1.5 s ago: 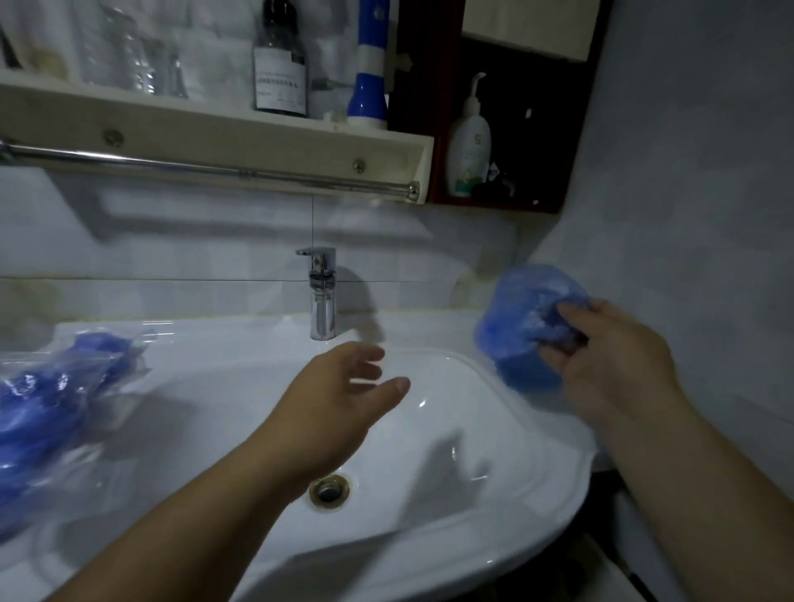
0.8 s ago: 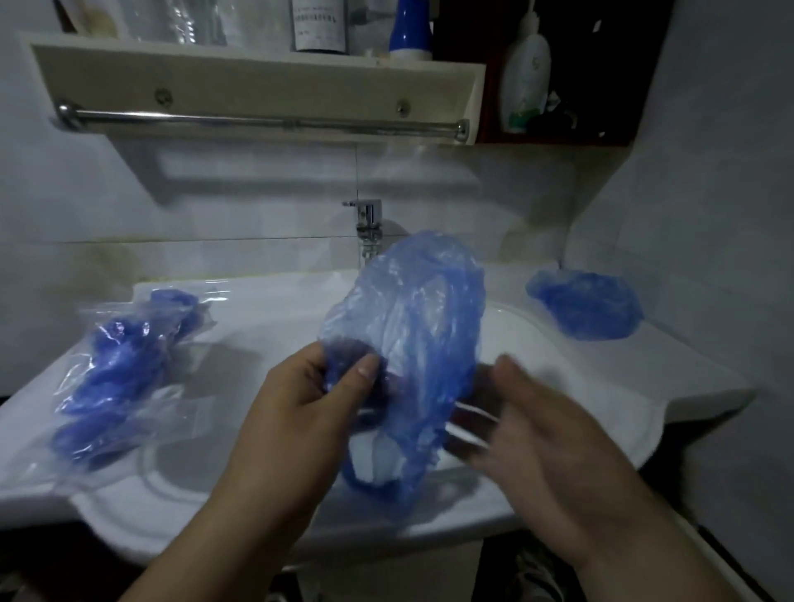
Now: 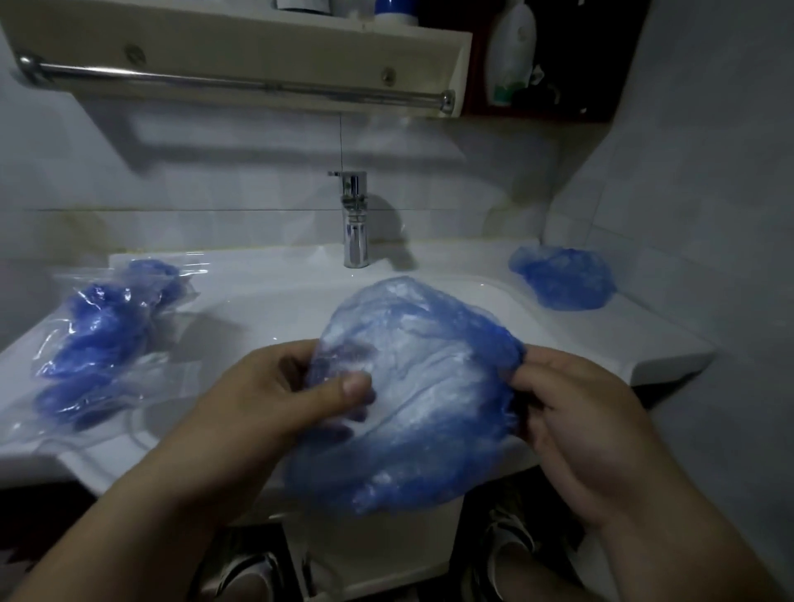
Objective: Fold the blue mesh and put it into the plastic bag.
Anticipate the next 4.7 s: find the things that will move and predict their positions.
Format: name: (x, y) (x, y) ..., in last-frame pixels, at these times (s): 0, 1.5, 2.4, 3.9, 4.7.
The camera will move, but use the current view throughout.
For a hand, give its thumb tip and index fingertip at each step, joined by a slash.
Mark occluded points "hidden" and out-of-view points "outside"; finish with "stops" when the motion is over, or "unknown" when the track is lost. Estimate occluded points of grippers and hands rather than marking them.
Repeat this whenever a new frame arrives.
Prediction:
blue plastic mesh cover: (407, 397) (406, 431) (416, 468) (422, 434) (424, 432)
left hand: (381, 386)/(376, 371) (327, 414)/(305, 345) (449, 510)/(415, 461) (362, 435)/(351, 458) (451, 501)/(424, 382)
right hand: (494, 372)/(465, 366) (484, 381)/(470, 369) (380, 423)/(366, 402) (476, 408)/(457, 405) (457, 393)/(447, 365)

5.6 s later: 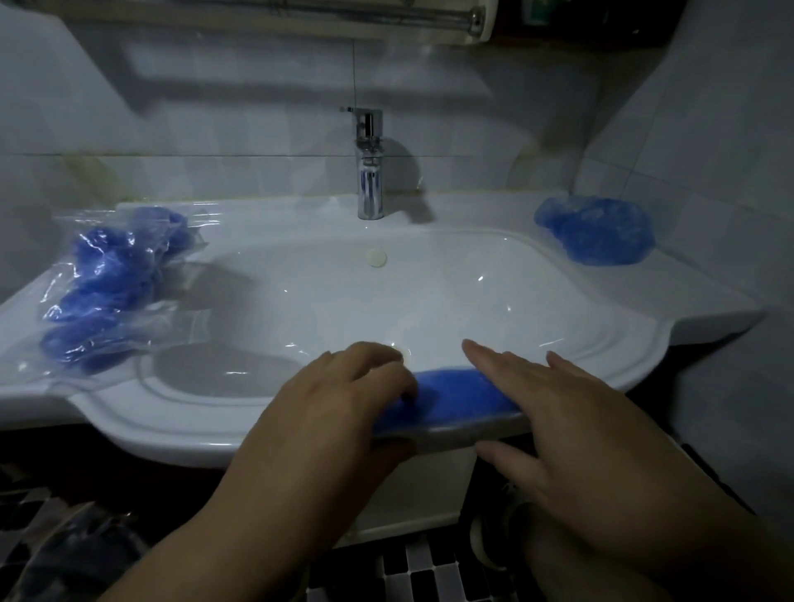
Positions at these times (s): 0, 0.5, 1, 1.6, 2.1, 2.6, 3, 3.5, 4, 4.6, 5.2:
blue plastic mesh cover: (440, 397) (444, 390) (427, 387) (453, 380) (426, 391) (423, 395) (408, 412) (414, 406) (414, 400) (413, 401) (404, 383)
left hand: (414, 467)/(421, 408) (398, 392)/(397, 417) (391, 365)/(368, 357) (479, 436)/(456, 340) (422, 472)/(389, 410) (444, 447)/(433, 407) (406, 403)/(427, 397) (412, 396)/(419, 402) (408, 419)/(421, 398) (404, 422)/(420, 398) (408, 418)/(423, 426)
right hand: (460, 433)/(453, 323) (493, 380)/(477, 369) (469, 358)/(457, 357) (472, 360)/(457, 360) (509, 424)/(449, 351) (440, 402)/(431, 387) (457, 414)/(424, 378) (418, 460)/(415, 466) (419, 440)/(443, 450) (426, 451)/(414, 428) (426, 413)/(429, 435)

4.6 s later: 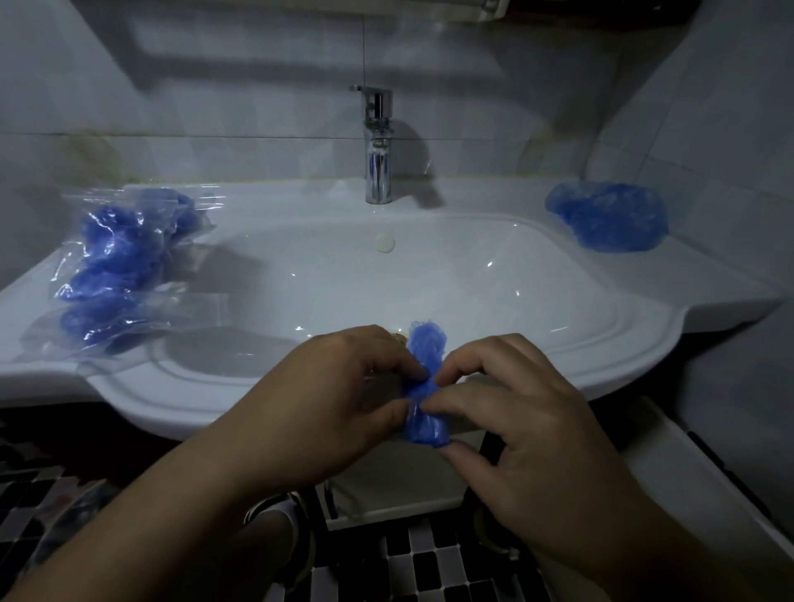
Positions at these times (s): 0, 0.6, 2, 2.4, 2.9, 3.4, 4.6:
blue plastic mesh cover: (426, 382) (418, 363) (420, 366) (421, 367) (426, 367) (424, 372) (421, 386)
left hand: (417, 403)/(433, 380) (424, 397)/(436, 406) (397, 371)/(425, 377) (396, 380)/(426, 383) (432, 375)/(410, 365) (437, 392)/(433, 396) (417, 345)/(381, 380)
right hand: (438, 432)/(427, 408) (439, 394)/(443, 415) (424, 381)/(433, 385) (440, 407)/(442, 409) (427, 376)/(439, 373) (435, 398)/(435, 406) (418, 364)/(424, 375)

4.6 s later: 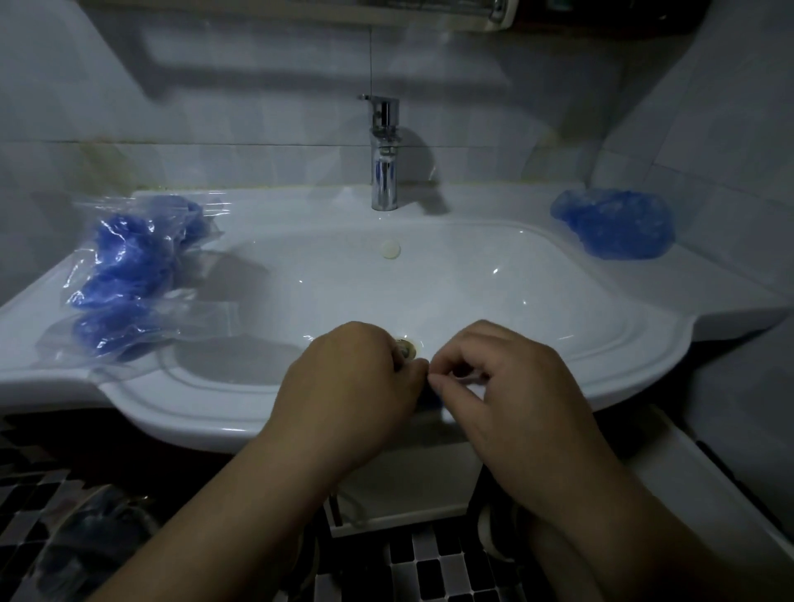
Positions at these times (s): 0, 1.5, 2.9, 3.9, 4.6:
blue plastic mesh cover: (429, 395) (448, 295) (366, 340) hidden (131, 337)
clear zip bag with blue mesh inside: (133, 329) (338, 305) (374, 340) hidden (112, 331)
left hand: (425, 354)/(389, 389) (358, 293)/(364, 293) (416, 358)/(423, 335) (129, 276)/(138, 267) (404, 291)/(377, 239)
right hand: (427, 374)/(432, 384) (462, 291)/(452, 286) (396, 360)/(371, 323) (269, 333)/(240, 284) (454, 281)/(455, 251)

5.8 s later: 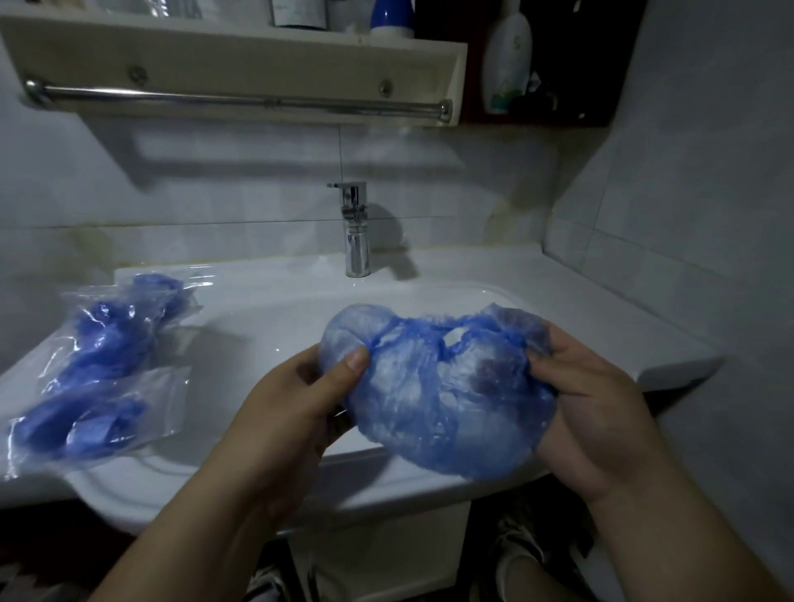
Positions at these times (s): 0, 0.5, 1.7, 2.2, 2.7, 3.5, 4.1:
blue plastic mesh cover: (440, 387) (386, 378) (421, 468) (391, 434) (400, 436) (399, 473) (416, 446)
left hand: (362, 360)/(380, 353) (317, 321)/(349, 328) (341, 513)/(361, 491) (327, 420)/(296, 485) (367, 421)/(346, 381) (436, 499)/(400, 428) (386, 465)/(384, 473)
right hand: (515, 351)/(484, 316) (508, 348)/(490, 300) (444, 477)/(440, 466) (466, 395)/(452, 392) (465, 404)/(445, 384) (397, 448)/(403, 452) (460, 462)/(434, 422)

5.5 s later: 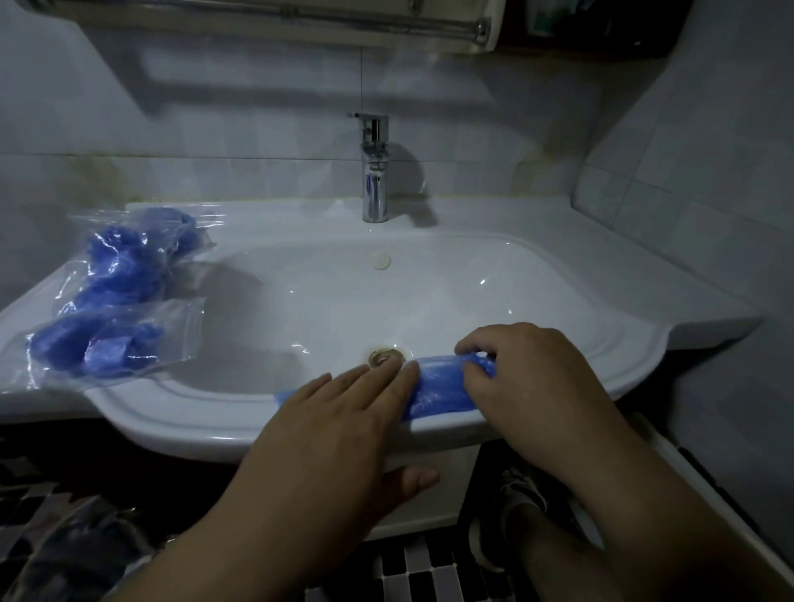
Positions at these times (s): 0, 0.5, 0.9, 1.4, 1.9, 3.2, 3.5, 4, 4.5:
blue plastic mesh cover: (434, 385) (417, 397) (417, 395) (431, 398) (407, 395) (429, 391) (397, 401) (404, 414) (406, 396)
left hand: (439, 471)/(407, 386) (425, 471)/(385, 407) (447, 422)/(405, 350) (400, 410)/(400, 416) (342, 380)/(346, 346) (411, 433)/(407, 401) (391, 383)/(387, 412) (408, 426)/(412, 400) (409, 423)/(405, 412)
right hand: (467, 355)/(453, 343) (416, 431)/(415, 353) (433, 433)/(425, 345) (475, 403)/(465, 401) (456, 367)/(451, 373) (477, 385)/(456, 347) (433, 399)/(402, 363) (422, 466)/(416, 450) (414, 437)/(443, 444)

